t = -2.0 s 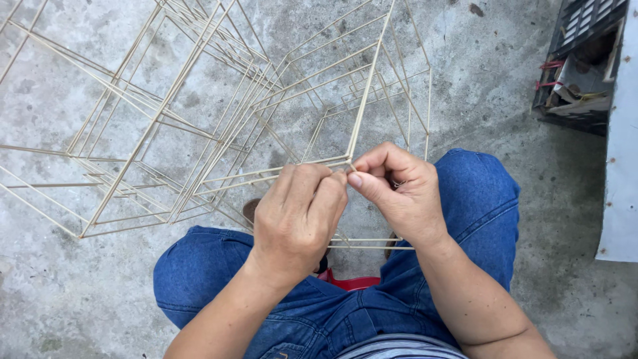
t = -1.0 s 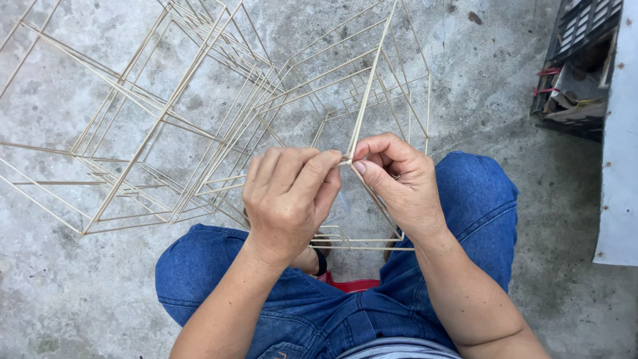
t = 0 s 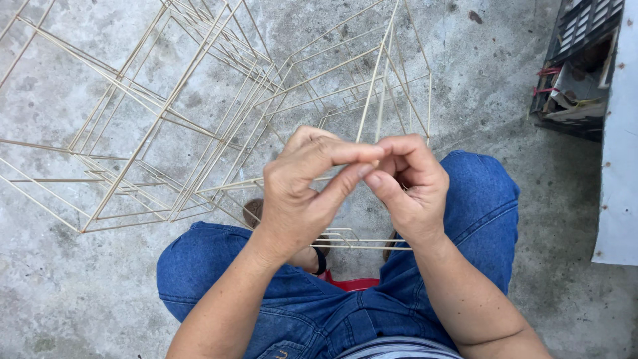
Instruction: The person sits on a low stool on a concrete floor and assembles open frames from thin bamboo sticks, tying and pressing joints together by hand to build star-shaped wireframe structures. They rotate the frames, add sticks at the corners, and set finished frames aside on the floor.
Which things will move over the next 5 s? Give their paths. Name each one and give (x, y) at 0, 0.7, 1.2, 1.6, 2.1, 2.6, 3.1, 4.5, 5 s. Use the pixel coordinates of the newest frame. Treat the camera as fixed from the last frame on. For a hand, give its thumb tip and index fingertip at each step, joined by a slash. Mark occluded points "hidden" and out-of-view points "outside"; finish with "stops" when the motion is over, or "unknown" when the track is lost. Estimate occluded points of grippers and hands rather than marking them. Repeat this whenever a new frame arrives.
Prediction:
box-shaped bamboo stick frame: (337, 128) (340, 131) (343, 139) stops
thin tying strip: (353, 170) (369, 187) (380, 188) (381, 187) (371, 192) (374, 190) (373, 189) (380, 191) (386, 186)
left hand: (365, 164)/(370, 146) (354, 204)/(352, 192) (368, 195)/(363, 182) (369, 197)/(366, 186) (369, 195)/(359, 182) (372, 196)/(365, 186) (370, 197)/(363, 187) (367, 188)/(357, 176) (359, 200)/(380, 184)
right hand: (373, 170)/(378, 156) (383, 202)/(383, 185) (394, 186)/(391, 180) (393, 177)/(394, 171) (381, 193)/(376, 187) (381, 193)/(383, 197) (382, 190)/(380, 190) (391, 195)/(393, 192) (398, 185)/(396, 183)

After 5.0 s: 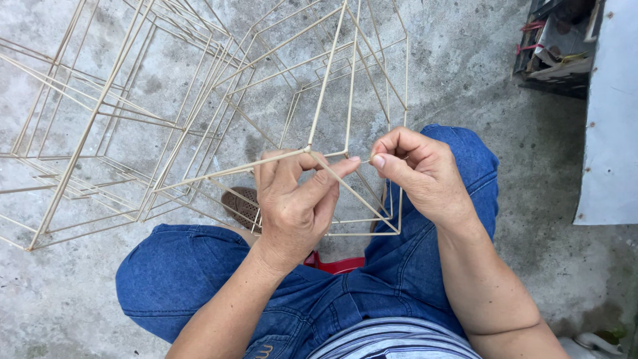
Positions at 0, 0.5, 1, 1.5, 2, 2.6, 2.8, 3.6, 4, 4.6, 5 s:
box-shaped bamboo stick frame: (309, 118) (310, 116) (308, 117) (310, 118) (309, 118) (310, 119) (309, 118) (306, 121) (317, 123) (334, 136) (343, 140)
thin tying strip: (365, 162) (360, 167) (362, 187) (355, 171) (358, 175) (365, 156) (361, 149) (455, 113) (471, 116) (526, 141) (554, 134)
left hand: (335, 180)/(355, 163) (343, 184)/(358, 167) (350, 176)/(347, 166) (348, 189)/(348, 180) (355, 180)/(346, 165) (355, 179)/(353, 170) (359, 177)/(342, 170) (227, 174)/(219, 171) (239, 140)/(199, 115) (256, 149)/(241, 127) (267, 139)/(253, 116)
right hand: (378, 160)/(375, 158) (368, 173)/(371, 168) (374, 163)/(373, 147) (355, 169)/(358, 161) (362, 196)/(364, 169) (381, 150)/(383, 147) (376, 147)/(380, 143) (458, 113)/(468, 112) (475, 115)/(479, 109) (530, 142)/(534, 140) (559, 136)/(548, 133)

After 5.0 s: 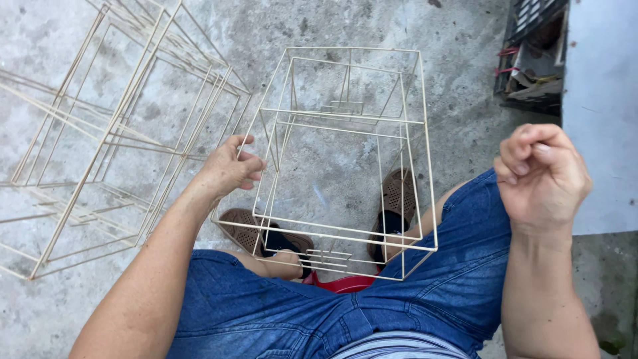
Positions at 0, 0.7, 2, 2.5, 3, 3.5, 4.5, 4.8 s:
box-shaped bamboo stick frame: (337, 160) (307, 169) (321, 133) (362, 99) (355, 102) (361, 102) stops
left hand: (263, 161)/(249, 139) (262, 114)/(251, 109) (301, 139)/(302, 134) (315, 176)/(307, 159) (313, 173)/(302, 146) (313, 174)/(317, 161) (316, 173)/(315, 171) (299, 181)/(309, 173)
right hand: (538, 151)/(527, 148) (502, 62)/(481, 59) (431, 67)/(451, 15) (381, 98)/(383, 86) (364, 128)/(363, 114) (375, 139)/(375, 126) (379, 145)/(380, 133) (373, 142)/(376, 132)

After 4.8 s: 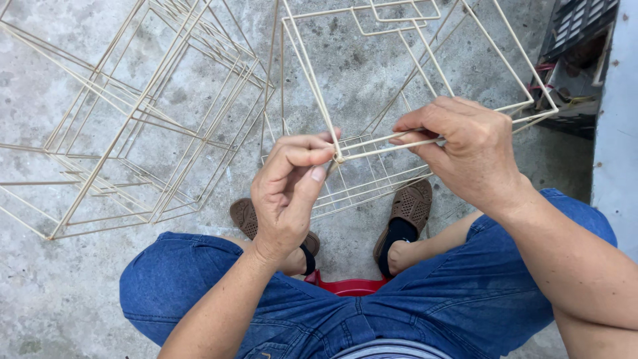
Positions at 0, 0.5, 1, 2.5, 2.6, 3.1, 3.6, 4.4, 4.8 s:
box-shaped bamboo stick frame: (389, 100) (394, 97) (398, 105) (403, 116) (401, 116) (399, 117) (400, 120) stops
left hand: (319, 168)/(329, 160) (321, 167)/(329, 149) (316, 156)/(310, 153) (344, 162)/(338, 148) (346, 162)/(339, 147) (344, 160)/(345, 137) (345, 156)/(337, 149) (341, 160)/(326, 160) (332, 162)/(320, 163)
right hand: (397, 137)/(401, 126) (391, 130)/(397, 124) (383, 161)/(388, 143) (356, 154)/(355, 147) (357, 146)/(354, 147) (367, 146)/(366, 138) (366, 155)/(361, 141) (353, 161)/(347, 148) (351, 168)/(345, 153)

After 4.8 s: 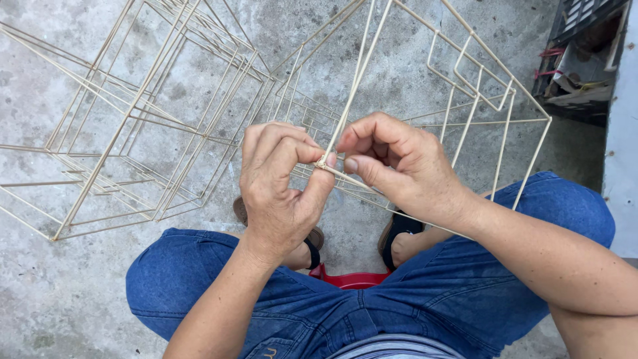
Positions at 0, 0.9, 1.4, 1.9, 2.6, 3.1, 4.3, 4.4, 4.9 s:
box-shaped bamboo stick frame: (399, 115) (401, 116) (403, 118) (405, 99) (404, 96) (403, 102) (396, 105) stops
left hand: (331, 157)/(318, 158) (342, 161)/(338, 154) (336, 154)/(331, 148) (334, 151)/(323, 144) (325, 143)/(309, 143) (352, 179)/(338, 176) (322, 163)/(322, 141) (316, 156)/(309, 134) (322, 184)/(319, 173)
right hand: (351, 162)/(345, 146) (352, 152)/(359, 146) (354, 150)/(354, 157) (361, 152)/(356, 150) (363, 148)/(349, 140) (376, 173)/(366, 172) (368, 177)/(368, 153) (369, 177)/(367, 152) (371, 169)/(366, 139)

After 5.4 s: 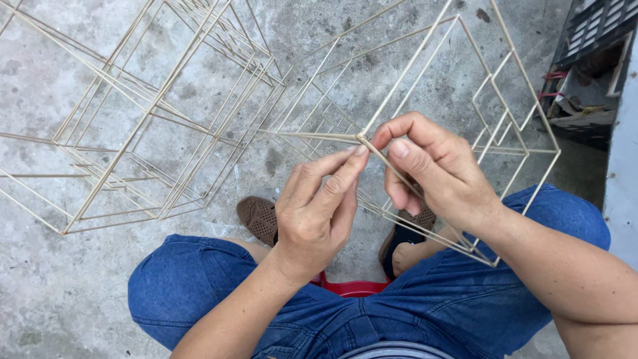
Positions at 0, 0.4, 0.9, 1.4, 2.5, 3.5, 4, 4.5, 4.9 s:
left hand: (352, 177)/(362, 152) (354, 185)/(365, 164) (345, 160)/(346, 149) (342, 161)/(346, 150) (342, 165)/(347, 158) (341, 170)/(341, 177) (352, 189)/(356, 175) (351, 194)/(350, 188) (349, 199)/(343, 196)
right hand: (394, 148)/(374, 147) (377, 160)/(358, 155) (371, 159)/(364, 150) (382, 149)/(381, 144) (387, 171)/(370, 184) (381, 199)/(369, 202) (397, 194)/(381, 192) (392, 204)/(377, 200) (385, 214)/(372, 211)

